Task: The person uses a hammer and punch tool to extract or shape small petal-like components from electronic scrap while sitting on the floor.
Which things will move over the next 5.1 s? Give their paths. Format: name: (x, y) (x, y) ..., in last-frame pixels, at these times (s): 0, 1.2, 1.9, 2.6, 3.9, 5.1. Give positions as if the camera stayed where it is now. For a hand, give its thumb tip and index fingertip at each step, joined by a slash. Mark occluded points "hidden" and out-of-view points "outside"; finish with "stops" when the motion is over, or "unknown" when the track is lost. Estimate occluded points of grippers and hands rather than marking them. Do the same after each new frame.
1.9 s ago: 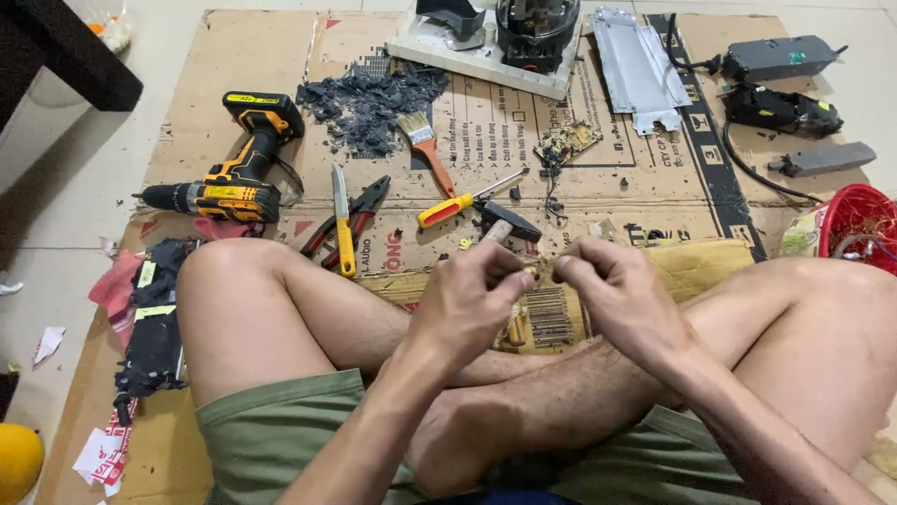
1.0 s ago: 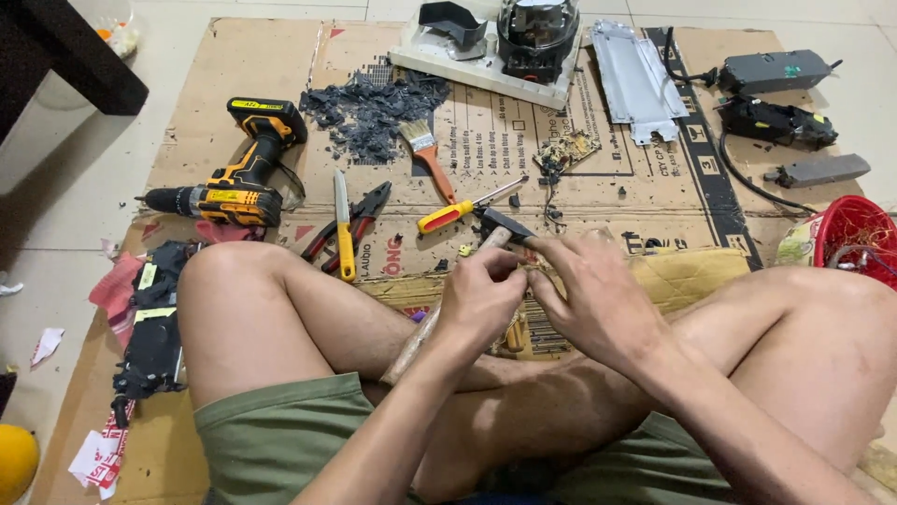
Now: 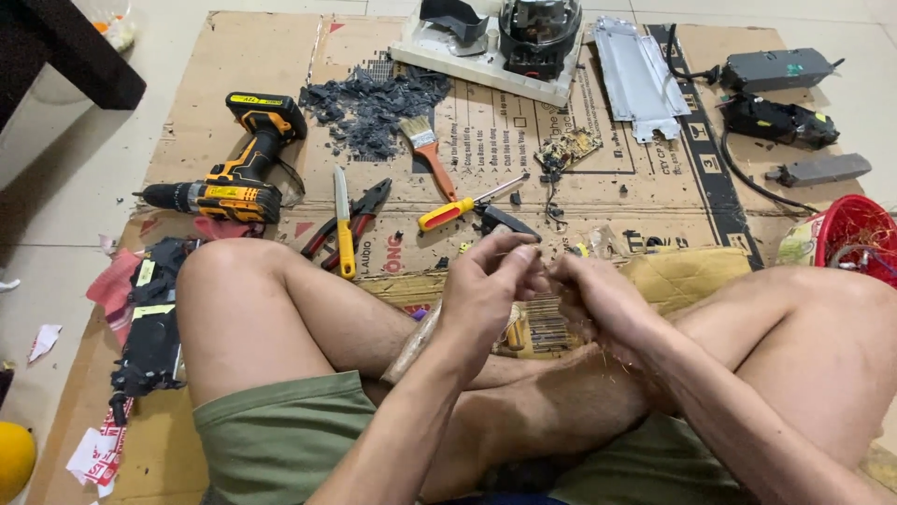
small copper-wire coil component: (542, 257) (500, 268) (509, 293) (505, 271) (516, 282) (509, 287)
left hand: (527, 250)/(534, 243) (499, 271)/(509, 276) (497, 298)/(501, 298) (491, 261)/(498, 271) (509, 287)/(512, 276) (503, 289)/(506, 269)
right hand: (553, 275)/(560, 285) (515, 268)/(508, 267) (526, 294)/(529, 300) (535, 280)/(527, 275) (531, 291)/(526, 319) (539, 297)/(537, 319)

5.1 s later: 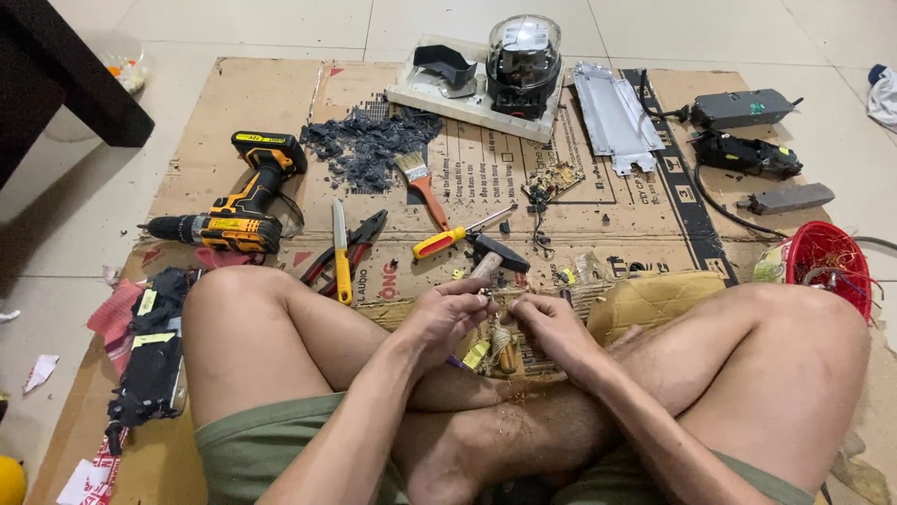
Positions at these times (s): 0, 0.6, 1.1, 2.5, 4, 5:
small copper-wire coil component: (489, 299) (494, 301) (504, 331) (500, 308) (500, 318) (497, 310)
left hand: (484, 301)/(486, 283) (500, 315)/(488, 294) (507, 340)/(506, 321) (492, 328)/(498, 310) (497, 327)/(502, 311) (494, 319)/(499, 304)
right hand: (516, 305)/(514, 326) (520, 307)/(516, 330) (532, 296)/(542, 309) (512, 303)/(509, 307) (532, 301)/(532, 308) (561, 270)/(552, 280)

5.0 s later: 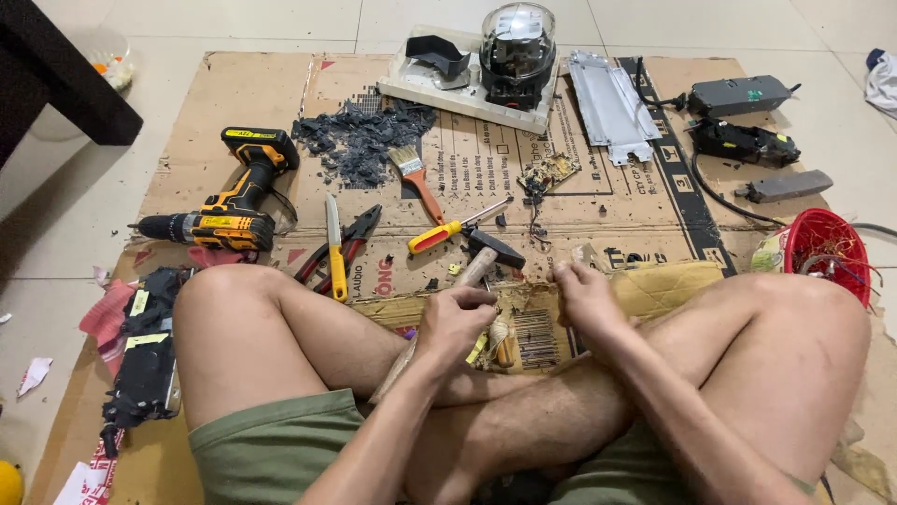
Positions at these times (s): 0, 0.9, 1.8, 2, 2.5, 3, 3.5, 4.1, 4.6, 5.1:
small copper-wire coil component: (496, 306) (490, 296) (489, 308) (495, 305) (486, 288) (496, 298) (495, 302) (498, 318) (511, 302) (505, 300)
left hand: (493, 316)/(498, 300) (485, 294)/(486, 282) (486, 296)/(478, 286) (484, 304)/(487, 292) (473, 284)/(468, 278) (491, 294)/(483, 288) (497, 305)/(491, 295) (492, 324)/(500, 312) (506, 297)/(508, 287) (498, 297)/(497, 292)
right hand: (561, 265)/(552, 275) (500, 310)/(502, 336) (495, 312)/(501, 345) (507, 308)/(515, 340) (520, 298)/(509, 317) (508, 306)/(502, 319) (511, 304)/(506, 312) (504, 317)/(517, 339) (515, 300)/(517, 322) (508, 305)/(511, 292)

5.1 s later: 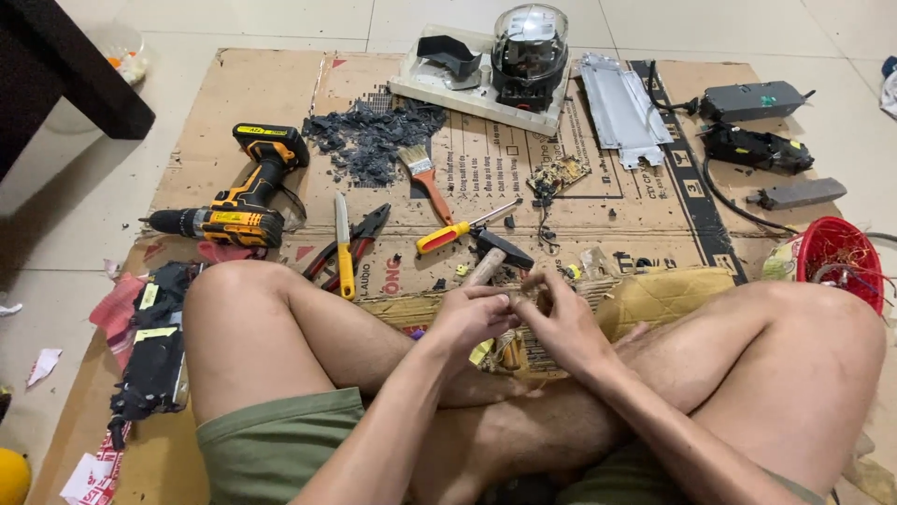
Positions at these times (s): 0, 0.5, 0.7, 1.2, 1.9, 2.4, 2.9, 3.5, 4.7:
small copper-wire coil component: (513, 299) (518, 319) (518, 319) (508, 310) (510, 308) (508, 311) (520, 296) (516, 287) (522, 287)
left hand: (506, 296)/(505, 291) (513, 326)/(507, 315) (514, 325)/(509, 321) (505, 310)/(506, 316) (506, 309)/(495, 301) (499, 304)/(493, 302) (501, 286)/(515, 295) (507, 280)/(504, 288) (521, 303)/(519, 301)
right hand: (516, 304)/(519, 292) (527, 308)/(530, 312) (528, 314)/(527, 323) (531, 328)/(542, 327) (518, 313)/(512, 318) (522, 310)/(522, 321) (533, 297)/(531, 303) (524, 291)/(519, 279) (523, 287)/(526, 278)

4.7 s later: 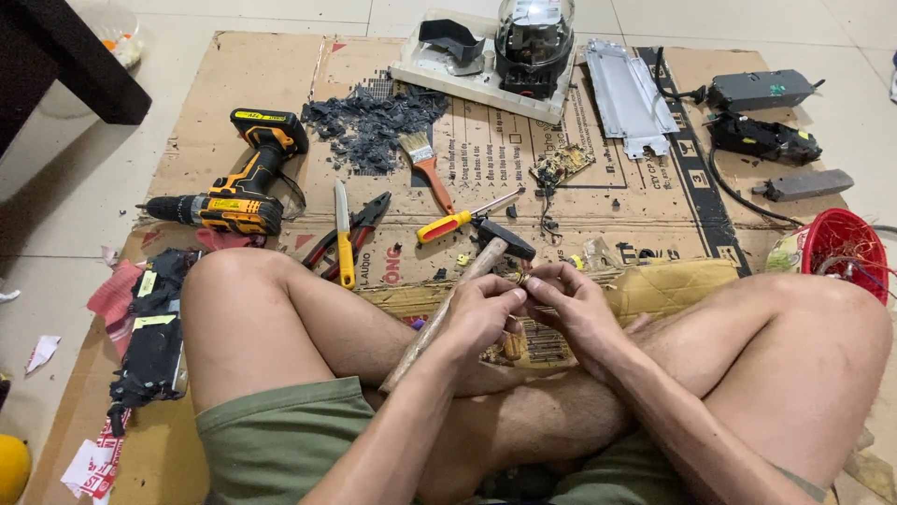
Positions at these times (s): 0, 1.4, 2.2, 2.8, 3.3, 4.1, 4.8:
small copper-wire coil component: (524, 281) (523, 279) (529, 280) (525, 276) (524, 283) (525, 286) (545, 278)
left hand: (524, 297)/(521, 295) (510, 285)/(512, 282) (522, 289)/(527, 294) (513, 272)/(523, 280) (509, 273)/(516, 285) (515, 280)/(522, 285) (506, 298)/(512, 300)
right hand: (526, 280)/(529, 271) (541, 273)/(537, 274) (533, 278)/(534, 272) (536, 276)/(533, 279) (539, 277)/(539, 271) (532, 286)/(532, 281) (559, 277)/(557, 281)

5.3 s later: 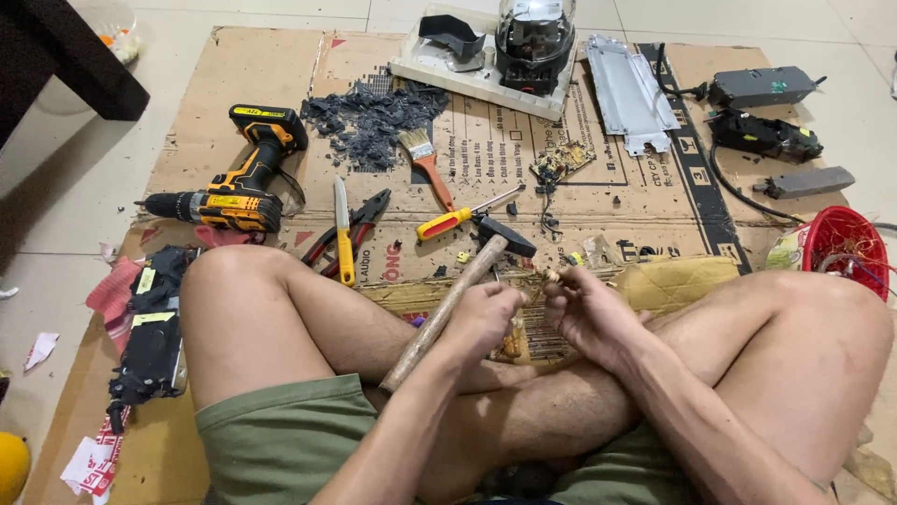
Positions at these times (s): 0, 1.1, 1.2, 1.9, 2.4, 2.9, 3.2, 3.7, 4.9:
small copper-wire coil component: (551, 275) (519, 276) (516, 280) (508, 287) (501, 283) (519, 293) (507, 299) (496, 281) (480, 286)
left hand: (520, 298)/(526, 307) (512, 287)/(506, 276) (514, 292)/(507, 279) (512, 299)/(509, 280) (491, 279)/(498, 266) (515, 290)/(515, 281) (506, 298)/(498, 288) (500, 288)/(497, 279) (487, 268)/(492, 273)
right hand: (564, 273)/(570, 277) (531, 282)/(527, 282) (526, 291)/(522, 288) (534, 306)/(530, 300) (539, 294)/(528, 288) (519, 288)/(524, 312) (527, 299)/(534, 315) (540, 291)/(548, 309) (558, 275)/(562, 293)

